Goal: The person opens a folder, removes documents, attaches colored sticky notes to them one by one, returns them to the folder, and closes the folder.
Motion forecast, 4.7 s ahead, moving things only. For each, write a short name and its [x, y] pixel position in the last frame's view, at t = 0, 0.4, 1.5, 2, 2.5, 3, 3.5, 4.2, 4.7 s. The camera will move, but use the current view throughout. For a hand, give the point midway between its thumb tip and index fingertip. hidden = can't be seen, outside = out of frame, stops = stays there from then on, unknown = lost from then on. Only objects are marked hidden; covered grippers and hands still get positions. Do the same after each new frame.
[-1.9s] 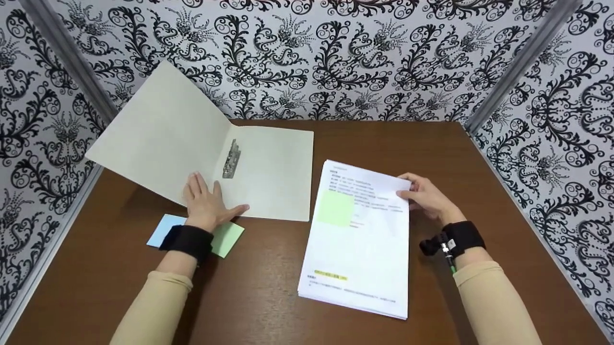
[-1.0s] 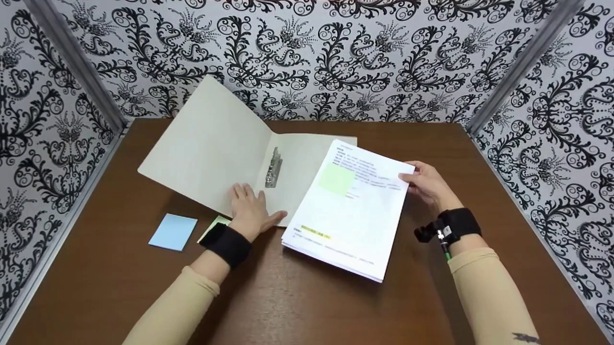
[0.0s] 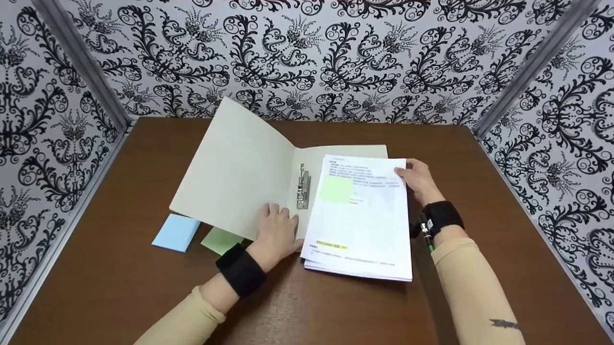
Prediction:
cream folder with metal clip: [282, 184] [290, 189] stops
stack of printed papers with green sticky note: [361, 215] [362, 214] [360, 216] [362, 216] [370, 204] [365, 207] [359, 216] stops
left hand: [302, 232] [306, 242] [308, 248] [310, 250] [309, 250] [309, 250] [306, 251] [308, 252] [308, 240]
right hand: [400, 169] [404, 166] [396, 185] [389, 188] [396, 188] [392, 189] [386, 193] [392, 185] [386, 194]

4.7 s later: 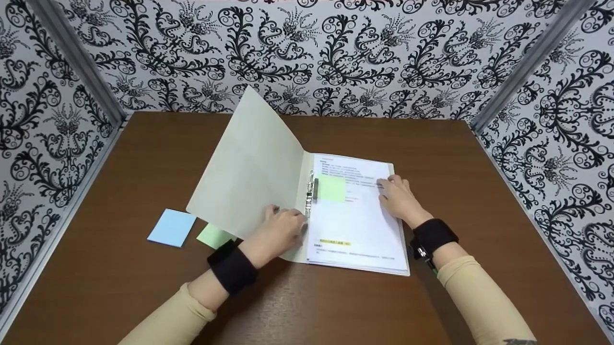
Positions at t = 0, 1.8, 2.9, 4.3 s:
cream folder with metal clip: [290, 187] [280, 168] [281, 167] [281, 161]
left hand: [304, 234] [301, 181] [312, 174] [308, 196]

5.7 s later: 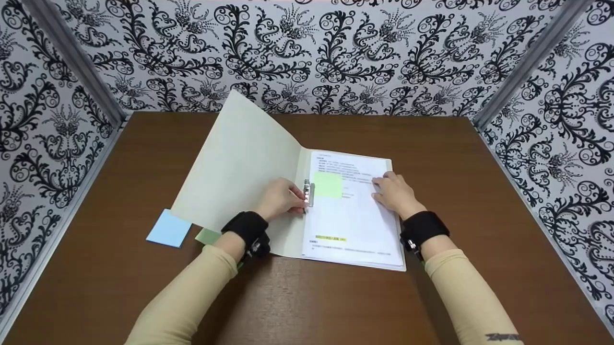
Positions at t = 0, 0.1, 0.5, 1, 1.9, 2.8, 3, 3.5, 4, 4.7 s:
cream folder with metal clip: [282, 172] [282, 173] [283, 176] [285, 179] [287, 182] [288, 183] [289, 183] [288, 182] [284, 178] [280, 177]
left hand: [307, 208] [307, 208] [307, 208] [309, 208] [306, 214] [306, 222] [305, 221] [302, 219] [306, 214] [301, 209]

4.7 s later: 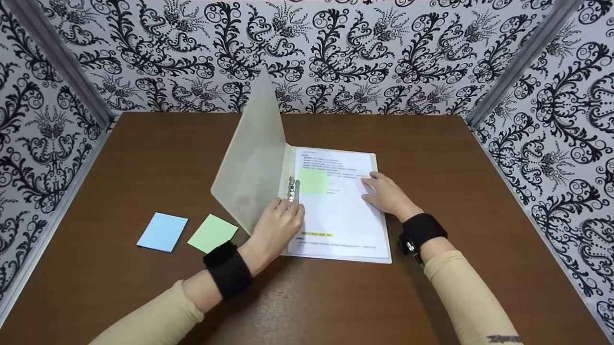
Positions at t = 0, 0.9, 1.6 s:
left hand: [296, 211] [273, 202] unknown

